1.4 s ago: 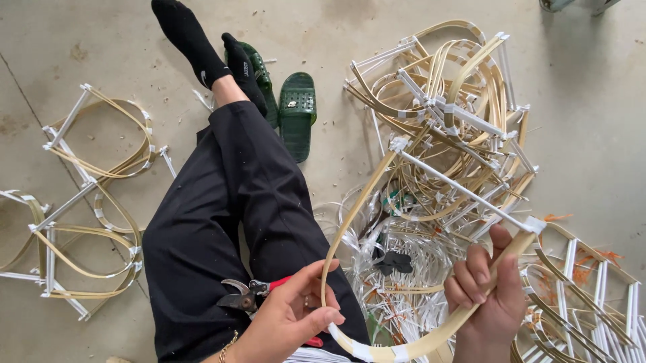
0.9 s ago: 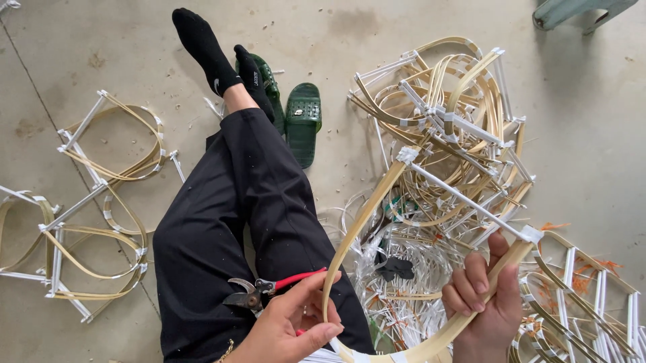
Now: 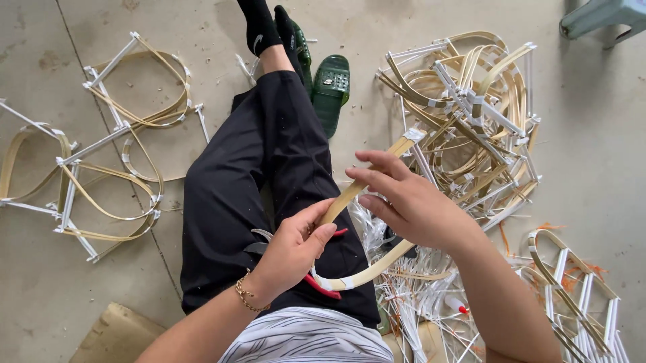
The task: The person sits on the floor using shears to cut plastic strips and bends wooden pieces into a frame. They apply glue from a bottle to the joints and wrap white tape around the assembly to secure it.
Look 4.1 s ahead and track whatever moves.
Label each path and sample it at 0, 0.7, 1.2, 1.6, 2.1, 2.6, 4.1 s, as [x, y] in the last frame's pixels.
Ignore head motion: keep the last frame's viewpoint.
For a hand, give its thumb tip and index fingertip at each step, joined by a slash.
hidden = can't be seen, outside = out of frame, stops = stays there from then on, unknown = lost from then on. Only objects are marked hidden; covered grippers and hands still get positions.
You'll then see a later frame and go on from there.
U-shaped bamboo frame with white crossbar: [363, 276] [359, 276] [364, 280] [375, 289] [373, 285] [380, 288] [393, 293]
left hand: [334, 227]/[342, 202] [339, 228]/[346, 205] [336, 229]/[343, 203] [337, 229]/[346, 208] [336, 231]/[345, 209] [335, 231]/[345, 209] [313, 195]/[334, 196]
right hand: [360, 201]/[349, 170] [355, 207]/[347, 180] [351, 206]/[345, 165] [357, 205]/[350, 154] [354, 206]/[346, 157] [365, 193]/[351, 153] [527, 241]/[502, 205]

